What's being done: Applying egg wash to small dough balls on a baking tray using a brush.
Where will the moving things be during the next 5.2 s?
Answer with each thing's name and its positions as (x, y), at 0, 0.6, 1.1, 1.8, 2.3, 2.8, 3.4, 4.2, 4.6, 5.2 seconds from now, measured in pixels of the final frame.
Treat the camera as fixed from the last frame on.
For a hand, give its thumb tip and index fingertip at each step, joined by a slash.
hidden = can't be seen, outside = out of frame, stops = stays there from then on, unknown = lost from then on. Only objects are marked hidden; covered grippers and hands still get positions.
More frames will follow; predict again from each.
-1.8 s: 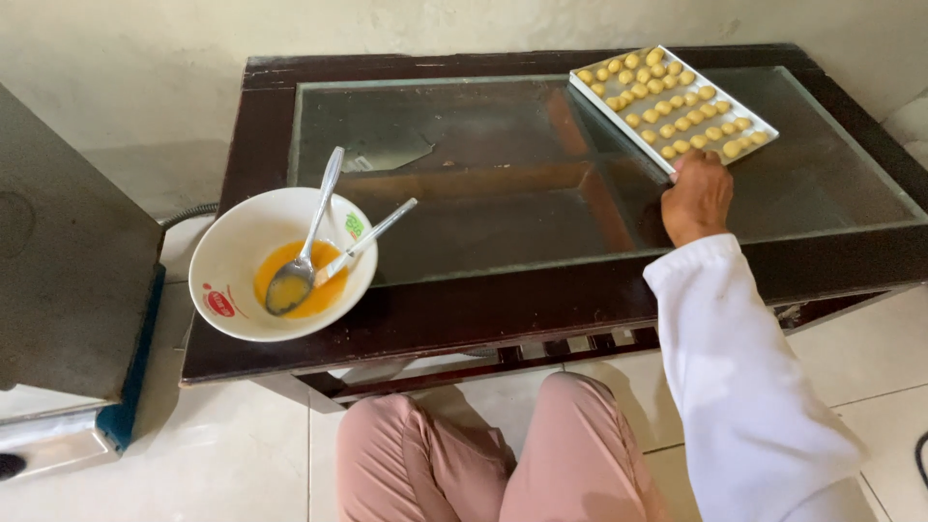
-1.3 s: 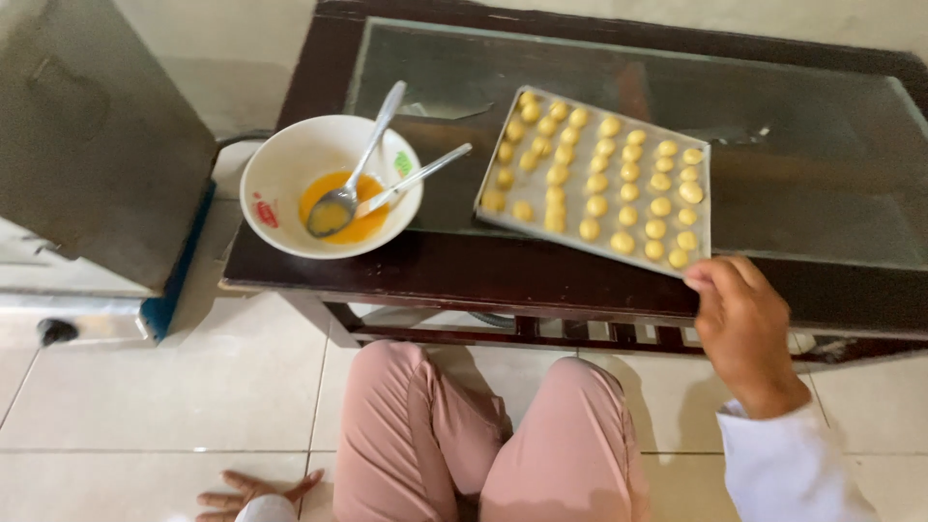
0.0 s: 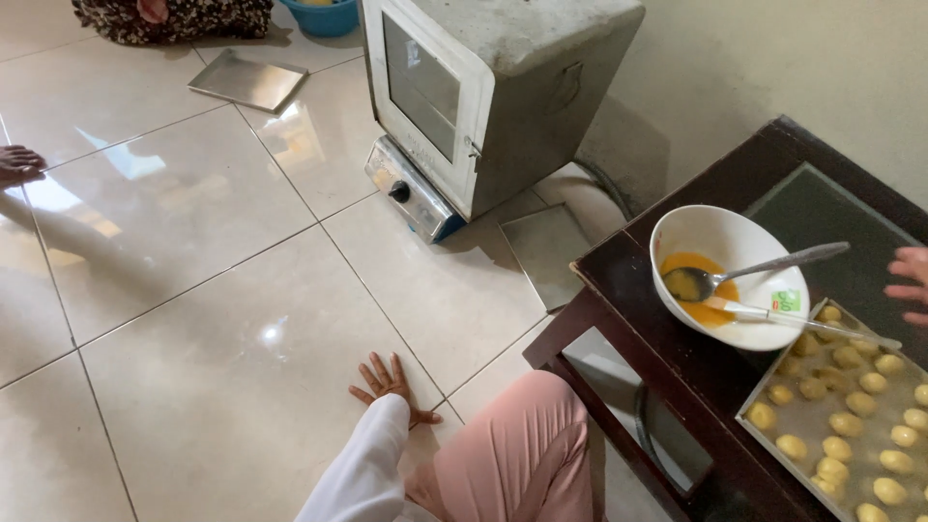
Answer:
metal baking tray of dough balls: (856, 428) (856, 428) (856, 428) (856, 428) (856, 428) (856, 428) (856, 428) (814, 424) (798, 409) (801, 396)
clear-handled pastry brush: (805, 323) (805, 323) (805, 323) (776, 280) (814, 305) (840, 301) (835, 298) (846, 291) (867, 291) outside
metal spoon: (747, 270) (774, 261) (744, 260) (733, 272) stops
left hand: (440, 422)/(390, 354) (427, 414)/(371, 350) (426, 404)/(375, 340) (614, 394)/(620, 379) (702, 418)/(707, 381) (721, 418)/(725, 365) (759, 483)/(780, 470) outside outside outside

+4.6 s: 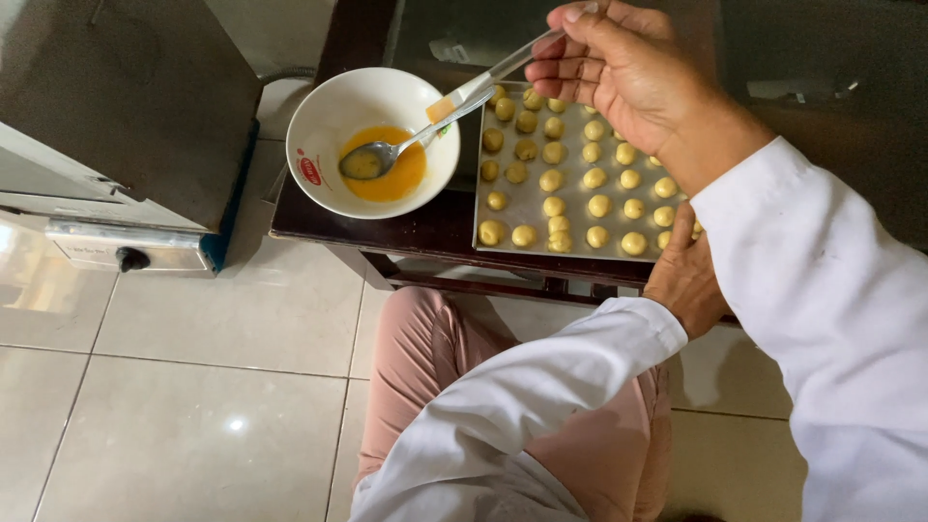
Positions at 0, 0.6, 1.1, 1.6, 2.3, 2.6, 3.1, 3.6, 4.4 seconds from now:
metal baking tray of dough balls: (597, 171) (580, 167) (609, 158) (612, 138) (581, 144) (585, 187) (609, 206) (622, 227) (611, 230)
clear-handled pastry brush: (510, 64) (697, 69) (726, 88) (752, 138) (720, 133) (709, 130) (727, 211) (605, 121) (561, 114)
left hand: (728, 275)/(749, 230) (719, 237)/(713, 197) (686, 272)/(693, 264) (597, 269)/(630, 231) (623, 293)/(641, 263) (509, 312)/(527, 286) (501, 292)/(488, 253) (505, 313)/(498, 272) (499, 315)/(496, 271)
right hand: (576, 18)/(558, 23) (779, 52)/(766, 50) (803, 83)/(784, 76) (829, 147)/(812, 140) (800, 137)/(788, 128) (783, 132)/(775, 124) (811, 218)/(803, 207) (646, 111)/(641, 94) (584, 103)/(575, 105)

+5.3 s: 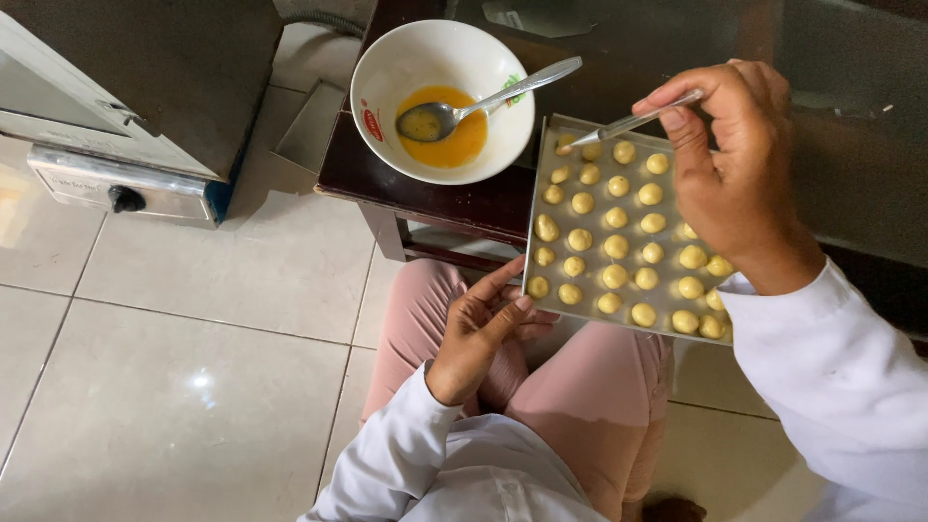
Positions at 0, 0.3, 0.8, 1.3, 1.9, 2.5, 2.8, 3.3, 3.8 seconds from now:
clear-handled pastry brush: (629, 123) (636, 123) (639, 142) (631, 143) (618, 160) (619, 142) (619, 141) (637, 131) (657, 100)
left hand: (523, 307)/(527, 260) (525, 307)/(529, 261) (525, 303)/(529, 258) (525, 304)/(530, 260) (526, 305)/(530, 260) (528, 305)/(533, 261) (528, 305)/(531, 260) (524, 302)/(539, 273) (522, 299)/(542, 279)
right hand: (655, 108)/(649, 107) (666, 104)/(661, 107) (661, 125)/(666, 124) (650, 130)/(653, 132) (638, 139)/(641, 141) (658, 118)/(657, 119) (645, 117)/(646, 116) (653, 119)/(662, 117) (690, 80)/(700, 69)

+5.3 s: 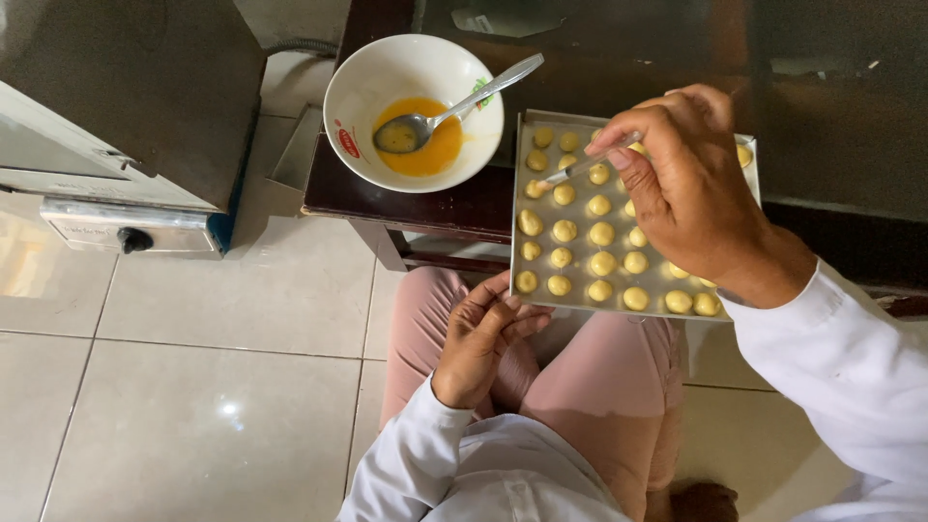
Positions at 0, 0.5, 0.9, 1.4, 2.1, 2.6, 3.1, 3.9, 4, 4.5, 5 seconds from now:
clear-handled pastry brush: (583, 164) (583, 168) (589, 217) (591, 228) (588, 226) (582, 238) (547, 127) (619, 122) (624, 178) (610, 225) (608, 247)
right hand: (609, 150)/(604, 146) (605, 161)/(597, 159) (611, 214)/(602, 209) (618, 219)/(618, 211) (611, 214)/(610, 205) (617, 230)/(609, 226) (576, 116)/(571, 107) (665, 86)/(662, 76) (674, 140)/(670, 130) (631, 220)/(628, 209) (635, 241)/(630, 229)

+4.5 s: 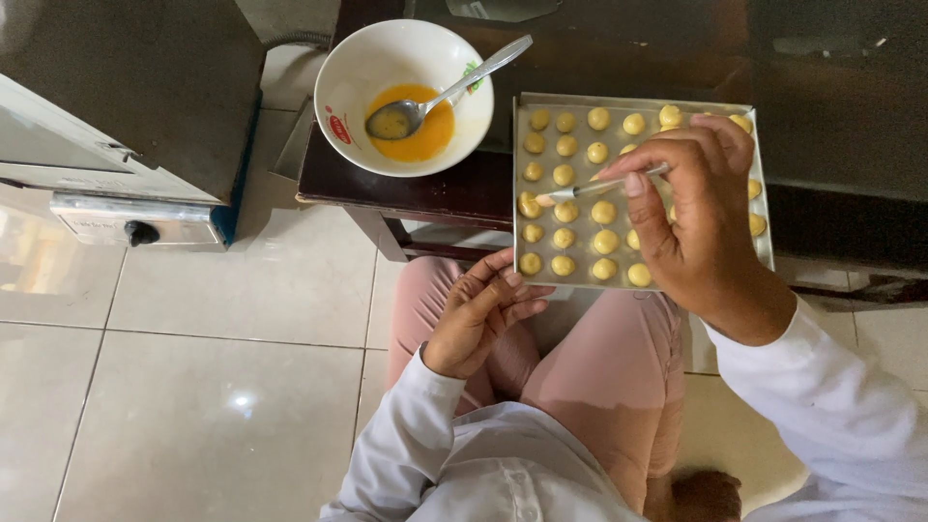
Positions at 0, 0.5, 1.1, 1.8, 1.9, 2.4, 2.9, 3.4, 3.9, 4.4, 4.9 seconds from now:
clear-handled pastry brush: (599, 186) (596, 206) (589, 227) (583, 252) (580, 252) (607, 237) (624, 252) (624, 250) (623, 241) (610, 247) (616, 214)
right hand: (619, 180)/(616, 169) (623, 199)/(618, 187) (618, 225)/(607, 212) (612, 249)/(600, 232) (600, 252)/(590, 236) (628, 229)/(628, 217) (643, 248)/(642, 229) (638, 247)/(638, 228) (640, 228)/(655, 216) (625, 237)/(635, 228) (632, 204)/(645, 194)

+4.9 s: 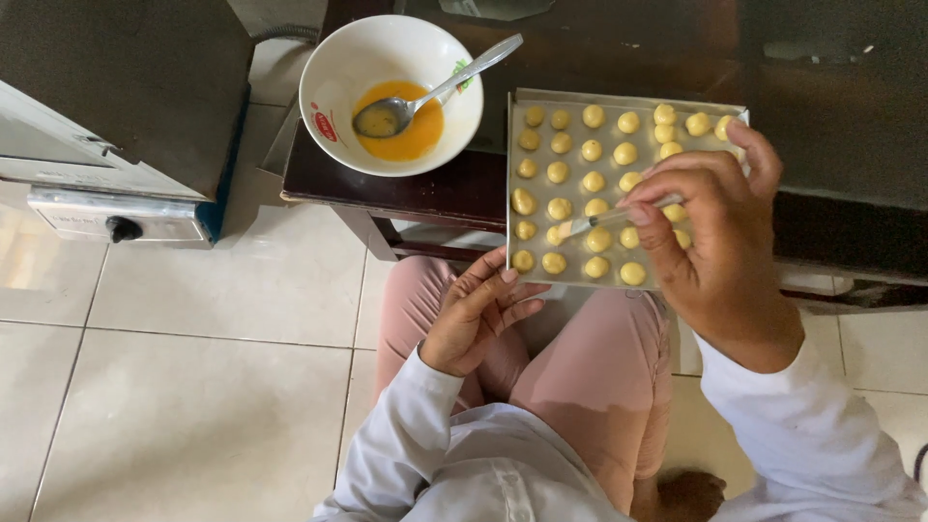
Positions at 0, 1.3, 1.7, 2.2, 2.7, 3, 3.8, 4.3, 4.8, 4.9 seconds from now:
metal baking tray of dough balls: (631, 194) (634, 189) (633, 189) (642, 186) (659, 191) (666, 187) (670, 171) stops
clear-handled pastry brush: (612, 216) (469, 80) (574, 77) (637, 187) (655, 188) (645, 181) (704, 134) (688, 134) (682, 141) (691, 127)
left hand: (504, 279)/(516, 251) (509, 278)/(521, 251) (507, 279)/(516, 247) (510, 270)/(521, 241) (510, 267)/(519, 244) (508, 266)/(520, 246) (442, 280)/(399, 272) (439, 274)/(406, 273) stops
right hand: (627, 206)/(640, 196) (472, 41)/(479, 38) (639, 31)/(628, 33) (669, 177)/(669, 163) (682, 180)/(680, 163) (666, 176)/(666, 162) (734, 129)/(730, 108) (719, 116)/(723, 106) (709, 123)/(707, 117) (717, 112)/(715, 106)

